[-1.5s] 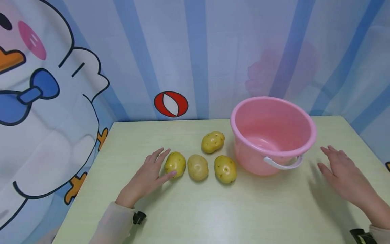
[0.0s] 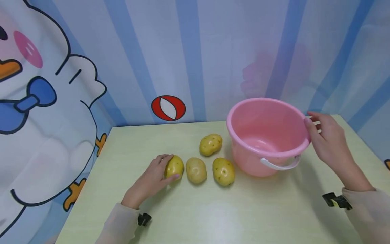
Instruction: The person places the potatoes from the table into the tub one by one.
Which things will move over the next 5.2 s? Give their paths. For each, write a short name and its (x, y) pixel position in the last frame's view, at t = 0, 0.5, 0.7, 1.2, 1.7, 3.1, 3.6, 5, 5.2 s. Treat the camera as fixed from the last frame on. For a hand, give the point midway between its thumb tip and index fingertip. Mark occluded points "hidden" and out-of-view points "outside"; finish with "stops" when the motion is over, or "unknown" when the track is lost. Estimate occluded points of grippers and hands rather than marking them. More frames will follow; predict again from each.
glossy yellow potato: (174, 168) (174, 168) (174, 168) (174, 168) (174, 167) (174, 165) (180, 159) (214, 135) (219, 133)
left hand: (178, 162) (178, 161) (178, 161) (179, 161) (179, 160) (179, 159) (185, 153) (217, 130) (221, 129)
right hand: (299, 117) (293, 115) (292, 115) (291, 116) stops

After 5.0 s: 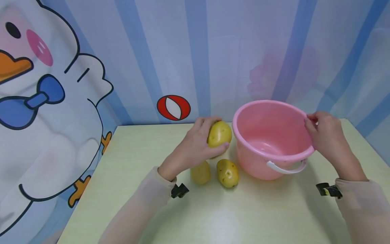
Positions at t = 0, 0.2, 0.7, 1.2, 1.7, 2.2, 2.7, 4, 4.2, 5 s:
glossy yellow potato: (219, 136) (224, 134) (233, 126) (243, 121) (255, 116) (264, 112) (270, 111) (258, 148) stops
left hand: (222, 131) (226, 130) (235, 123) (244, 119) (256, 114) (264, 110) (271, 110) (257, 108) (255, 108) (241, 108)

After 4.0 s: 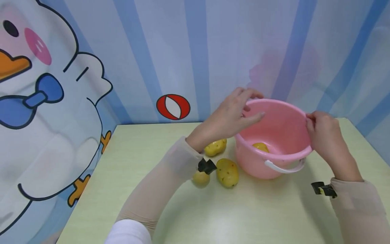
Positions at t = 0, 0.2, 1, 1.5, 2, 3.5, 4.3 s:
left hand: (257, 108) (255, 108) (241, 108) (230, 110) (224, 114) (213, 136) (211, 146)

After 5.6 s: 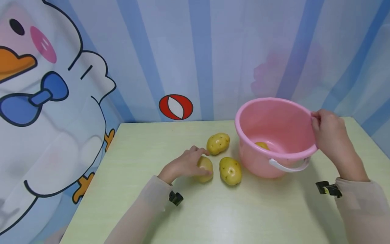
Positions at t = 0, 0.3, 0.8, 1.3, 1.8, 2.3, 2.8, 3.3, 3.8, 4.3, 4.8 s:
pale tan potato: (204, 169) (204, 169) (204, 170) (202, 168) (201, 165) (205, 154) (219, 135) (231, 126) (245, 121) (253, 119) (259, 118)
left hand: (209, 161) (209, 164) (208, 165) (207, 163) (206, 161) (209, 151) (222, 133) (235, 126) (248, 121) (255, 118) (260, 117)

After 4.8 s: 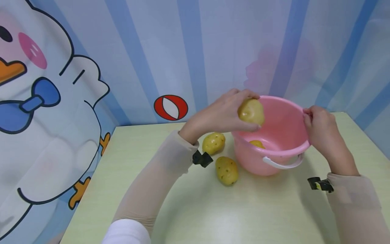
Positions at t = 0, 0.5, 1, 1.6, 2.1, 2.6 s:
pale tan potato: (251, 114) (258, 113) (263, 115) (266, 116) (264, 140) (270, 144)
left hand: (253, 113) (258, 113) (263, 115) (266, 116) (265, 116) (260, 116)

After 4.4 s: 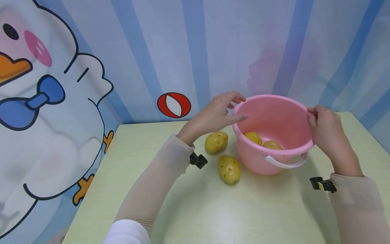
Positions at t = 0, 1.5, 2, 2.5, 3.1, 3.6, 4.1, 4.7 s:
left hand: (242, 111) (222, 117) (219, 121) (217, 123) (215, 127) (215, 131) stops

